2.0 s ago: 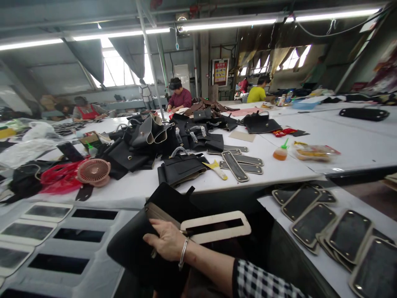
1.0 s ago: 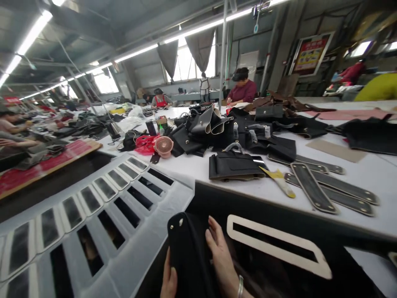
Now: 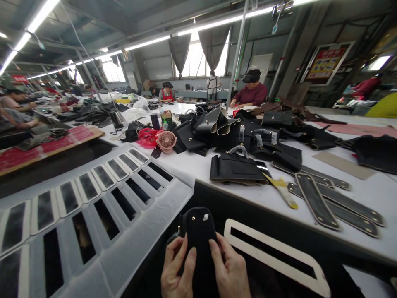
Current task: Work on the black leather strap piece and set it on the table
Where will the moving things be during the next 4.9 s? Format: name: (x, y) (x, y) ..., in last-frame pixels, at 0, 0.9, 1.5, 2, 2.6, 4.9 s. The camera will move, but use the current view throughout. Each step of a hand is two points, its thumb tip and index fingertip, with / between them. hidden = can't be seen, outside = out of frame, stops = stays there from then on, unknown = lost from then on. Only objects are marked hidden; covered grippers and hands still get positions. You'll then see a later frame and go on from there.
black leather bag piece with metal studs: (199, 251) (195, 248) (205, 265) (204, 259) (204, 251) (219, 278)
right hand: (211, 242)/(207, 234) (206, 238)/(202, 226) (218, 285)/(218, 254) (217, 263)/(209, 249) (220, 242)/(219, 216) (234, 253)/(228, 246)

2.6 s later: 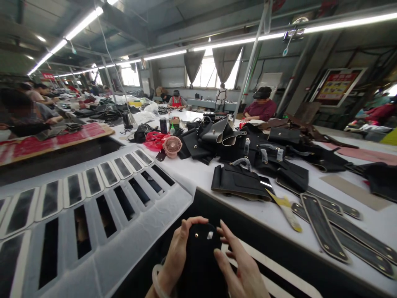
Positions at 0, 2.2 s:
black leather bag piece with metal studs: (201, 261) (214, 290)
left hand: (184, 220)/(205, 223) (192, 224)/(205, 241)
right hand: (218, 254)/(219, 227) (232, 265)/(226, 257)

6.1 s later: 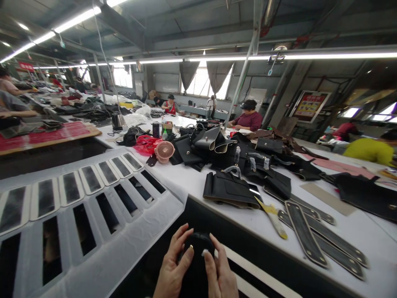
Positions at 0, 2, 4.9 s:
black leather bag piece with metal studs: (197, 265) (172, 295) (190, 264)
left hand: (191, 246)/(193, 232) outside/(159, 283) (178, 255)/(176, 241)
right hand: (210, 249)/(211, 235) (185, 282)/(183, 261) (201, 254)/(201, 274)

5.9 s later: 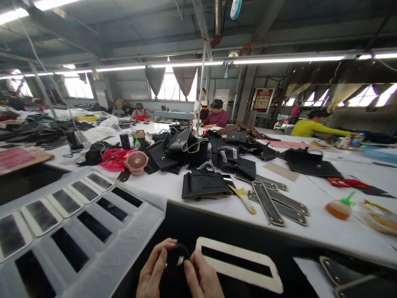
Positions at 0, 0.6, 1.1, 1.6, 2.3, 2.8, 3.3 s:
black leather bag piece with metal studs: (174, 273) (180, 278) (178, 277) (172, 281) outside (179, 296) (181, 291)
left hand: (166, 248)/(173, 249) (174, 253)/(179, 254) unknown
right hand: (186, 259)/(188, 275) (185, 266)/(178, 272) (188, 258)/(192, 255) (177, 265)/(179, 260) (182, 285)/(190, 292) (189, 266)/(193, 276) (189, 261)/(190, 271)

